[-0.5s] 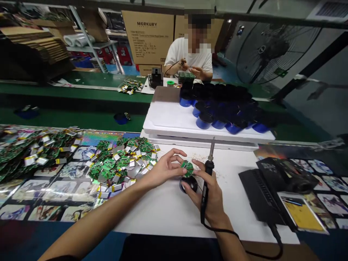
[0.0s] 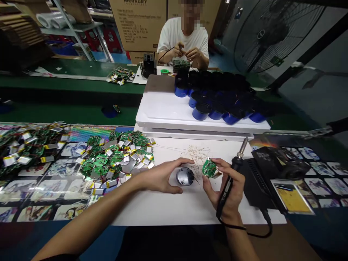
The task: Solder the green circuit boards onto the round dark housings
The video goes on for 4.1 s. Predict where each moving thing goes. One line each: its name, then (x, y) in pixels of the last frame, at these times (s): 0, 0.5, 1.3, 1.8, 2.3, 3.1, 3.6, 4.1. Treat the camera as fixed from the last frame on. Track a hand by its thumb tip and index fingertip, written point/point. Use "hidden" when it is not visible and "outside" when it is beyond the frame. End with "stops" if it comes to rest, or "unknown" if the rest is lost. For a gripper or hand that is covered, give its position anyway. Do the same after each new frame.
black soldering iron: (231, 176) (221, 174) (199, 173) (204, 174) (200, 167) (215, 176) (228, 172) (199, 172)
round dark blue housing: (185, 177) (179, 169) (182, 168) (183, 167) stops
green circuit board with battery: (209, 168) (202, 171) (184, 169) (183, 169) (181, 170) (184, 168) (185, 167) (183, 169)
left hand: (182, 192)/(195, 164) (183, 182)/(186, 158) (185, 161)/(184, 160) (186, 164)/(181, 163) (187, 166)/(184, 165) (181, 168)/(181, 170) stops
right hand: (203, 177)/(219, 169) (199, 178)/(209, 168) (186, 176)/(186, 168) (189, 174)/(190, 168) (187, 168)/(188, 164) (201, 177)/(200, 172) (225, 174)/(220, 161) (186, 177)/(185, 170)

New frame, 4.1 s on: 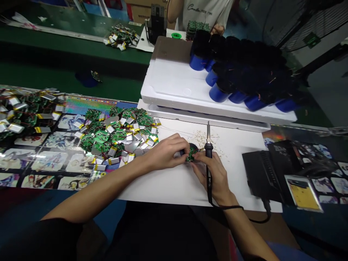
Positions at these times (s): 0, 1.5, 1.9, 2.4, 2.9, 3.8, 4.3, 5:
black soldering iron: (209, 159) (236, 178) (236, 178) (248, 180) (214, 165) (209, 157) (212, 158) (209, 162)
right hand: (193, 162)/(194, 156) (216, 168)/(218, 168) (216, 168)/(218, 168) (235, 168)/(238, 167) (197, 163)/(199, 158) (193, 160)/(194, 155) (197, 161)/(197, 154) (198, 159)/(197, 155)

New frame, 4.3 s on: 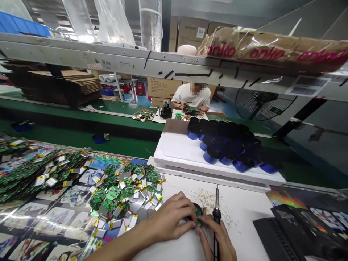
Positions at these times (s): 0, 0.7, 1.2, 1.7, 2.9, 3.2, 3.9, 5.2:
black soldering iron: (216, 225) (214, 229) (246, 257) outside outside outside outside (250, 260)
round dark blue housing: (196, 213) (196, 211) (198, 212) (199, 212) (197, 211) (198, 212) (198, 212) (159, 202)
green circuit board with battery: (197, 215) (199, 212) (199, 215) (200, 215) (199, 215) (199, 215) (199, 215) (157, 196)
left hand: (196, 227)/(195, 225) (197, 222)/(197, 223) (196, 221)/(196, 224) (195, 219)/(195, 223) (195, 220)/(195, 222) (195, 220)/(195, 222) (195, 219)/(194, 222) (155, 213)/(155, 197)
right hand: (202, 228)/(201, 218) (202, 226)/(200, 219) (240, 253)/(235, 230) outside outside/(219, 260) outside/(218, 260) outside/(256, 259) (237, 252)/(231, 241)

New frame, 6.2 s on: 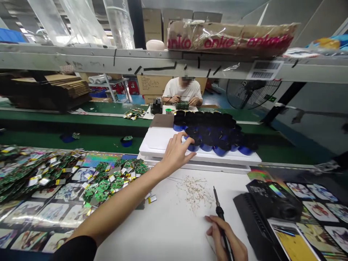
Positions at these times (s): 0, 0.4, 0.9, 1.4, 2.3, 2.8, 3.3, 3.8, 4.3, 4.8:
black soldering iron: (222, 225) (233, 237) (235, 245) (235, 245) (236, 244) (218, 238) (219, 237) (199, 207) (205, 213) (201, 211)
round dark blue housing: (193, 144) (175, 180) (168, 207) (168, 207) (168, 207) (168, 207) (168, 207) (168, 207) (168, 206) (177, 204)
green circuit board with battery: hidden hidden hidden hidden hidden hidden (134, 162) (179, 195) (184, 203) (184, 206)
left hand: (194, 152)/(193, 143) (182, 196)/(177, 183) (165, 218)/(173, 186) (147, 187)/(150, 182) (153, 169)/(152, 165) (152, 187)/(150, 179) (131, 156)/(131, 160) (180, 195)/(176, 197) (172, 199)/(176, 200) (169, 209)/(174, 208)
right hand: (215, 229)/(210, 220) (228, 227)/(226, 211) (223, 227)/(224, 221) (223, 231)/(225, 223) (226, 232)/(222, 216) (207, 229)/(203, 224) (205, 229)/(203, 223) (174, 207)/(185, 197) (180, 218)/(191, 206) (183, 217)/(188, 203)

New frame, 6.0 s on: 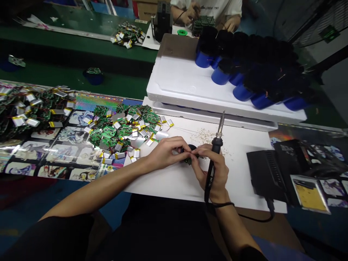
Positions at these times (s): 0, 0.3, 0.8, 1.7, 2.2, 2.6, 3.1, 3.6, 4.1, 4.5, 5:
black soldering iron: (214, 156) (217, 156) (215, 156) (214, 155) (215, 156) (213, 160) (210, 160) (249, 174) (243, 175) (239, 174) (239, 175)
left hand: (193, 154)/(190, 155) (194, 156)/(192, 154) (193, 157)/(192, 157) (191, 158)/(191, 157) (193, 155)/(189, 154) (190, 154)/(186, 153) (188, 158)/(188, 159) (185, 157)/(186, 160) stops
right hand: (193, 156)/(199, 153) (197, 155)/(203, 152) (198, 154)/(200, 151) (193, 154)/(202, 149) (193, 154)/(204, 153) (194, 159)/(200, 156) (191, 164)/(195, 157) (239, 168)/(237, 155) (221, 167)/(221, 164) (219, 166)/(218, 165) (218, 167)/(218, 166)

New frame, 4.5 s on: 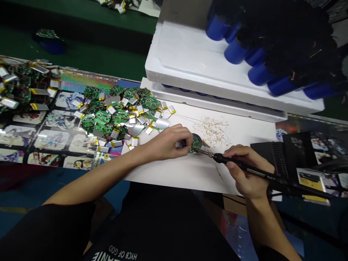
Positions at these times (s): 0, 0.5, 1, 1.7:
black soldering iron: (247, 167) (247, 168) (260, 170) (218, 154)
right hand: (225, 158)/(224, 157) (224, 159)/(224, 158) (243, 159)/(243, 156) (195, 155)/(202, 146)

